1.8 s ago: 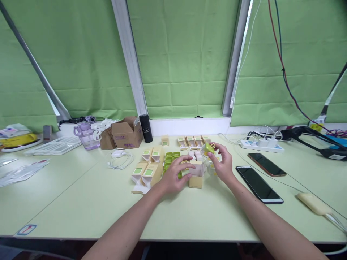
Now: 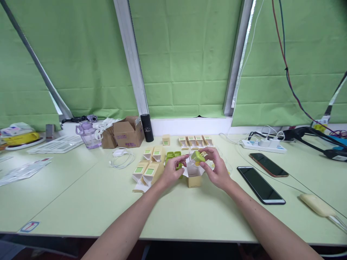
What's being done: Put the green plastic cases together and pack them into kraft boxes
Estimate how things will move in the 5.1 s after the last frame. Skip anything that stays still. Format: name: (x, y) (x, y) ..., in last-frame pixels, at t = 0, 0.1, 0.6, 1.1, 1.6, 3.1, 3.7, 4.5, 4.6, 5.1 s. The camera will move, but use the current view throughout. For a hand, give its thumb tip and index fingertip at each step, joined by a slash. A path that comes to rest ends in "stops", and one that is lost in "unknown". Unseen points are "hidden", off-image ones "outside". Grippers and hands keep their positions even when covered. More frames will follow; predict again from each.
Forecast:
assembled green-lidded plastic case: (197, 157) (197, 157) (196, 164) (194, 168) (193, 171) stops
right hand: (201, 162)/(202, 152) (200, 162)/(201, 152) (198, 168)/(196, 159) (197, 173)/(195, 166) (196, 171)/(196, 173) (194, 170)/(192, 174) (201, 161)/(197, 161) (200, 168)/(198, 156) stops

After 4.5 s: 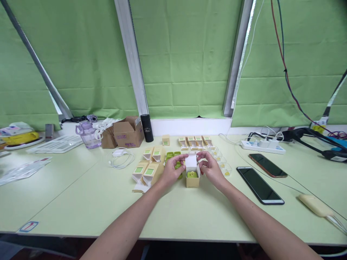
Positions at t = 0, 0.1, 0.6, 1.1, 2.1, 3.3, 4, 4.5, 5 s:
left hand: (187, 167)/(188, 157) (188, 167)/(188, 157) (189, 169)/(187, 158) (189, 170)/(187, 159) (188, 170)/(188, 165) stops
right hand: (200, 168)/(197, 156) (200, 168)/(197, 156) (199, 167)/(197, 156) (196, 167)/(196, 158) (195, 168)/(192, 159) (196, 172)/(196, 171) (197, 175)/(197, 175) (197, 175)/(197, 175) (197, 169)/(198, 170)

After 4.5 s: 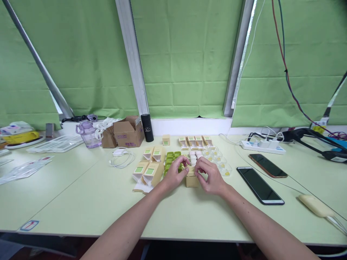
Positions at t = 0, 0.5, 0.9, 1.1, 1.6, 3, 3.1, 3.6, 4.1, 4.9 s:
small kraft box: (192, 178) (192, 178) (192, 177) (192, 177) (191, 177) (195, 178) (195, 178) (193, 165) (168, 139) (166, 142)
left hand: (189, 169)/(189, 166) (189, 170)/(189, 166) (188, 173)/(190, 166) (189, 174)/(192, 167) (188, 168)/(190, 164) (195, 178)/(199, 168) (197, 181)/(201, 170) (192, 167)/(199, 156) (169, 141)/(170, 134) (165, 146)/(168, 140)
right hand: (198, 175)/(198, 175) (197, 169)/(198, 170) (198, 173)/(196, 166) (198, 173)/(195, 166) (203, 173)/(196, 161) (211, 166)/(203, 157) (211, 166)/(203, 157) (209, 165)/(203, 155) (207, 166)/(201, 156) (206, 165)/(200, 156)

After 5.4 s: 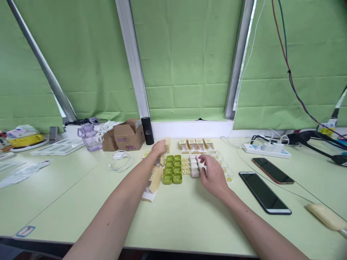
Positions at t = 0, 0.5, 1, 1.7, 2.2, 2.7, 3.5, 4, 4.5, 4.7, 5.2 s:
green plastic case lid: (177, 178) (177, 178) (177, 178) (177, 178) (177, 178) (181, 184) (190, 169) (189, 169) (190, 168) stops
right hand: (205, 170)/(199, 161) (205, 170)/(199, 161) (204, 173)/(196, 166) (195, 181)/(190, 183) (191, 185)/(181, 179) (190, 185)/(187, 185) (195, 174)/(192, 161) stops

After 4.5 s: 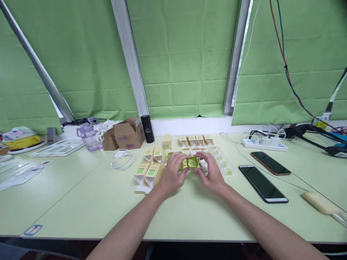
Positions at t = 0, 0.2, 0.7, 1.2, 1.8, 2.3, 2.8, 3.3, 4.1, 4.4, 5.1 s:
green plastic case lid: (192, 162) (192, 162) (191, 161) (191, 163) (193, 162) (193, 162) (191, 164) (185, 157) (183, 157) (183, 157) (187, 161)
small pale yellow plastic loop: hidden hidden hidden hidden hidden hidden hidden hidden (187, 168) (196, 164) (197, 157)
left hand: (187, 167)/(190, 159) (187, 167)/(189, 158) (189, 164)/(187, 160) (189, 163)/(186, 165) (187, 165)/(188, 169) (187, 167)/(190, 157) (186, 168)/(193, 159) (186, 164)/(182, 153) (185, 164)/(180, 153) (185, 163)/(180, 153) (186, 167)/(185, 156)
right hand: (196, 168)/(196, 154) (196, 167)/(195, 155) (195, 169)/(195, 155) (195, 168)/(193, 158) (196, 166)/(194, 156) (196, 165)/(197, 154) (197, 164)/(196, 155) (194, 177)/(188, 173) (194, 172)/(188, 172) (199, 164)/(196, 165) (199, 157)/(198, 158)

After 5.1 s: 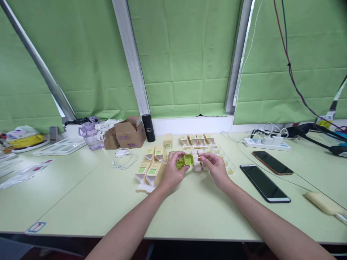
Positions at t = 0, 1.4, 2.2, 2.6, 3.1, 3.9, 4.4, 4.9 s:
green plastic case lid: (188, 160) (191, 161) (192, 165) (192, 165) (193, 166) (193, 165) (193, 162) (195, 161)
small pale yellow plastic loop: (198, 156) (198, 162) (195, 164) hidden hidden (195, 162) hidden hidden
left hand: (187, 166)/(186, 155) (189, 168)/(188, 157) (192, 171)/(193, 161) (192, 171)/(194, 161) (192, 173)/(195, 161) (191, 170)/(193, 159) (193, 168)/(191, 155) (189, 162)/(189, 163)
right hand: (200, 156)/(199, 157) (197, 162)/(197, 161) (198, 165)/(193, 165) (198, 165)/(194, 166) (199, 166)/(195, 170) (199, 167)/(193, 164) (198, 168)/(193, 155) (199, 167)/(195, 156)

